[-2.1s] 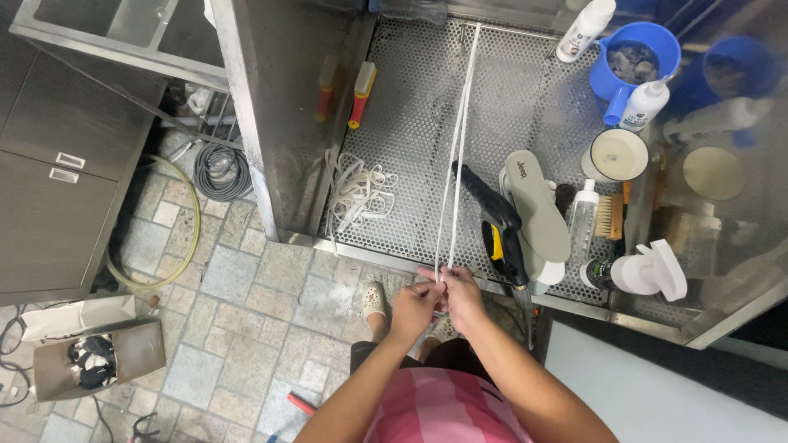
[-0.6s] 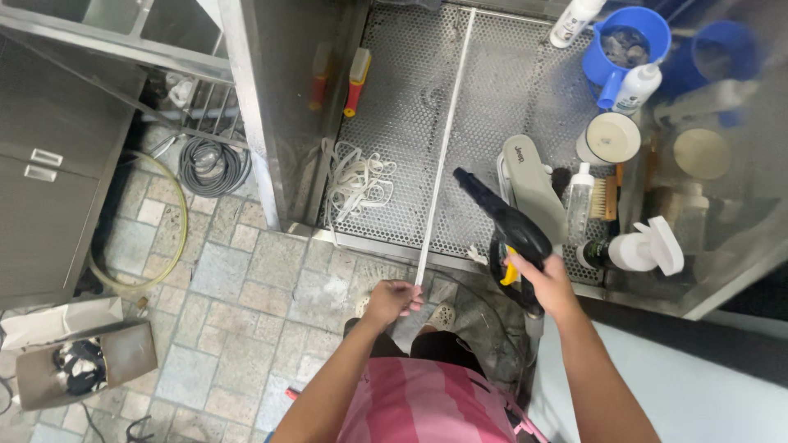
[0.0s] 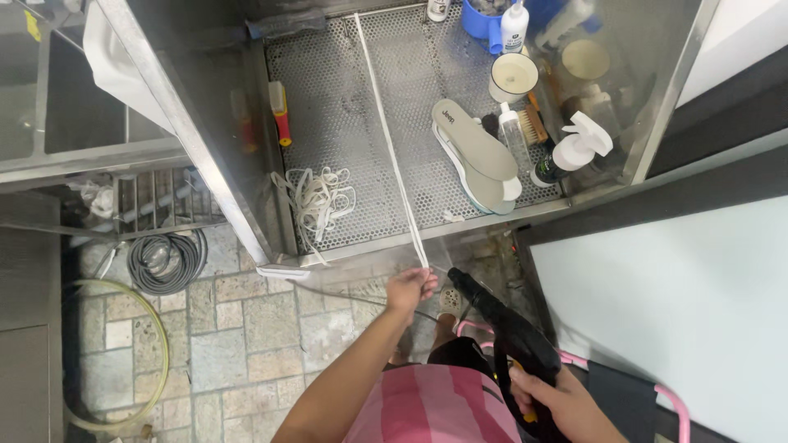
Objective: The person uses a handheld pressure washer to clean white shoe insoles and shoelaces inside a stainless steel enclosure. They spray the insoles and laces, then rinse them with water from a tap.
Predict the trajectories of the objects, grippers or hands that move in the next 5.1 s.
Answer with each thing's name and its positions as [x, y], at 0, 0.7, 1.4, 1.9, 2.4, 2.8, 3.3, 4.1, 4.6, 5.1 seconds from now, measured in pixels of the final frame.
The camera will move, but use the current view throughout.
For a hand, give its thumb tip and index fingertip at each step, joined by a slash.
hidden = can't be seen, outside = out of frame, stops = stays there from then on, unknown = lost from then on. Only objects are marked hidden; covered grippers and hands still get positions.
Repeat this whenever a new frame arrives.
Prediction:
black spray gun with yellow trigger: [517, 337] [491, 343] [487, 310] [477, 277] [464, 228] [456, 221] [461, 216] [498, 212] [475, 206] [453, 177]
white shoelace: [390, 148] [389, 144] [390, 160] [387, 160] [395, 155] [404, 152] [409, 143] [386, 137] [387, 129] [384, 123]
left hand: [426, 270]/[431, 271] [422, 273]/[427, 270] [428, 290]/[431, 290] [427, 294]/[426, 291] [436, 291]/[439, 291] [452, 283]/[449, 281] [418, 198]/[425, 202] [400, 192]/[408, 199] [409, 193]/[416, 201] [408, 194]/[414, 201]
right hand: [517, 369]/[524, 390] [484, 379]/[491, 393] [477, 339]/[490, 362] [464, 303]/[474, 324] [450, 262]/[451, 255] [447, 253]/[451, 246] [459, 247]/[457, 240] [495, 235]/[498, 241] [463, 229]/[469, 239] [441, 196]/[450, 206]

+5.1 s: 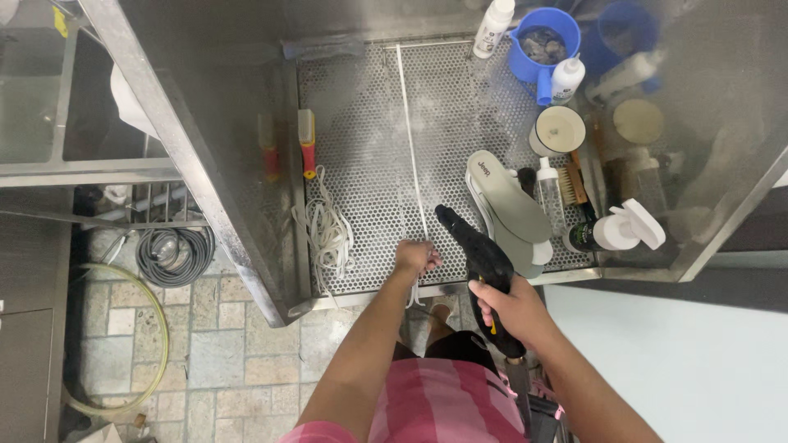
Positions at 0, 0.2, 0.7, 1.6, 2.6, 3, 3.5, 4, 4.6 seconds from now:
black spray gun with yellow trigger: [486, 258] [488, 239] [482, 202] [472, 112] [469, 214] [472, 251] [478, 179] [522, 209] [534, 198]
white shoelace: [414, 166] [413, 168] [411, 166] [411, 163] [408, 170] [409, 169] [408, 169] [412, 169] [410, 149]
left hand: [430, 244]/[435, 254] [430, 245]/[434, 255] [429, 242]/[435, 252] [426, 243]/[432, 252] [428, 243]/[432, 252] [428, 244]/[433, 254] [427, 245]/[433, 253] [412, 207]/[390, 187] [413, 167]/[403, 163]
right hand: [472, 284]/[480, 295] [474, 267]/[481, 280] [470, 229]/[474, 237] [458, 138]/[463, 148] [460, 238]/[469, 249] [463, 275]/[474, 287] [465, 207]/[470, 213] [510, 239]/[509, 239] [525, 225]/[523, 224]

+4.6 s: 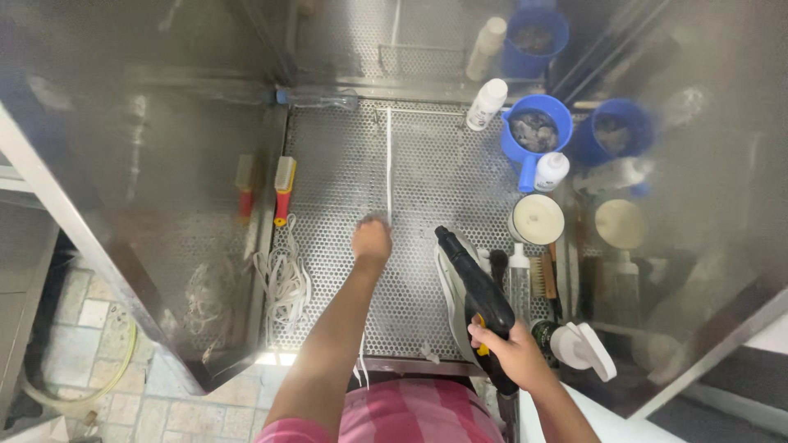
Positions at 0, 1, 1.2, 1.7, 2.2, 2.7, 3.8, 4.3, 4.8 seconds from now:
black spray gun with yellow trigger: [488, 300] [438, 260] [426, 271] [416, 247] [416, 222] [419, 236] [474, 325] stops
white shoelace: [389, 209] [385, 220] [382, 218] [384, 218] [386, 220] [386, 222] [381, 221] [404, 258] [403, 226]
left hand: [388, 228]/[380, 221] [372, 298]/[382, 283] [375, 302]/[384, 289] [378, 301]/[388, 288] [377, 304]/[388, 289] [377, 303]/[386, 291] [389, 252]/[388, 229] [402, 347]/[406, 339] [399, 243]/[408, 226]
right hand: [472, 329]/[473, 325] [421, 282]/[426, 291] [410, 294]/[418, 307] [399, 268]/[404, 279] [399, 244]/[403, 254] [403, 258]/[407, 268] [460, 356]/[463, 350] [464, 350]/[465, 345] [464, 351]/[466, 344]

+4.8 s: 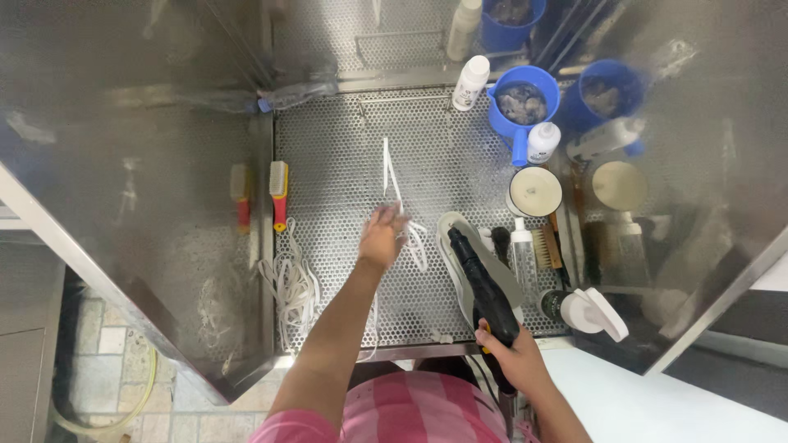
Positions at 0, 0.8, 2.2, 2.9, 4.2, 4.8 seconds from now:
black spray gun with yellow trigger: [491, 305] [486, 304] [510, 298] [443, 289] [441, 280] [441, 280]
white shoelace: [404, 219] [391, 210] [477, 281] stops
white shoelace: hidden hidden hidden [302, 280] [371, 199] [372, 158]
tangled bunch of white shoelaces: [292, 287] [292, 287] [292, 287] [306, 296] [322, 265] [322, 265]
left hand: [403, 237]/[408, 219] [384, 211]/[378, 201] [475, 302]/[481, 267] [288, 270]/[281, 267] [345, 231]/[334, 215] [333, 232]/[332, 229]
right hand: [482, 335]/[483, 328] [475, 335]/[478, 328] [494, 335]/[495, 323] [436, 314]/[452, 297] [386, 151]/[380, 148] [414, 92]/[420, 77]

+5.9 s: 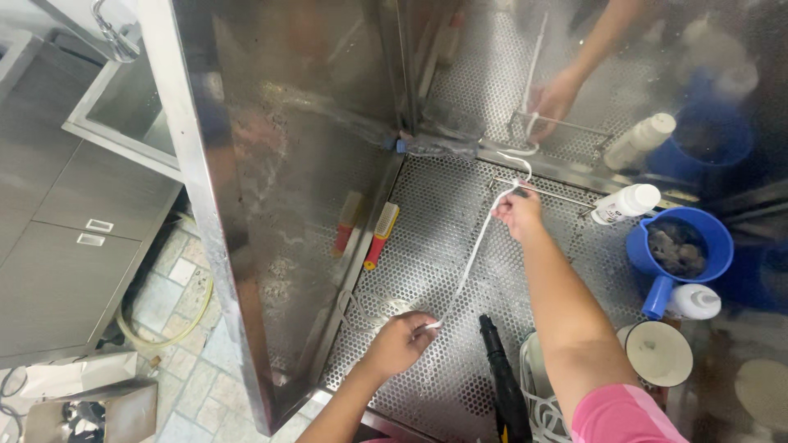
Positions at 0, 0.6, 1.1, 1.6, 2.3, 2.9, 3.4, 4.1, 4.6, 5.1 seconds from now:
white shoelace: [480, 240] [491, 240] [477, 269] [449, 308] [472, 327] [509, 315] [501, 337] [471, 328] stops
left hand: [434, 334]/[435, 323] [444, 340]/[444, 333] [440, 352]/[446, 364] [421, 365]/[431, 357] [441, 409]/[442, 422] [498, 419]/outside outside outside outside outside
right hand: [507, 193]/[513, 179] [500, 262]/[503, 266] [465, 364]/[456, 367] [412, 434]/[414, 442] outside/[452, 442] outside outside [424, 441]/[425, 440] [425, 432]/[425, 434] [421, 440]/[419, 439]

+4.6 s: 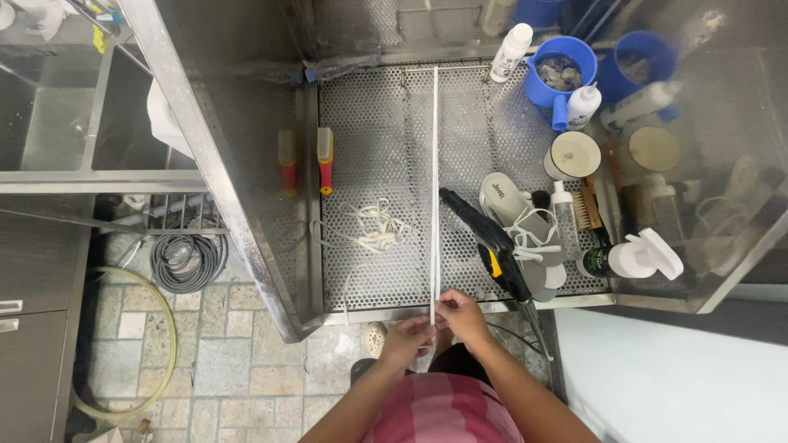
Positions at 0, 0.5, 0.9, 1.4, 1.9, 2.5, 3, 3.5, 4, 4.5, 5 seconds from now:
black spray gun with yellow trigger: [494, 239] [494, 239] [494, 239] [494, 239] [500, 234] [559, 375] outside outside outside [526, 387] [500, 325]
white shoelace: [435, 199] [434, 200] [435, 202] [432, 210] [421, 210] [441, 216] [445, 223] [443, 214] [440, 222] [440, 228] [455, 231]
left hand: [432, 329]/[431, 323] [432, 334]/[435, 337] [430, 336]/[433, 338] [426, 347]/[427, 345] [416, 352]/[415, 351] [445, 357]/[447, 355] [454, 363]/[458, 361] [446, 360]/[448, 358] [449, 372]/[451, 368] [448, 379]/[451, 377] [475, 383]/[478, 382]
right hand: [436, 302]/[436, 305] [435, 306]/[433, 307] [429, 312]/[431, 308] [460, 301]/[475, 285] [500, 265]/[522, 245] [557, 411]/[542, 407] outside outside outside [515, 417]/[513, 426] [485, 362]/[489, 348]

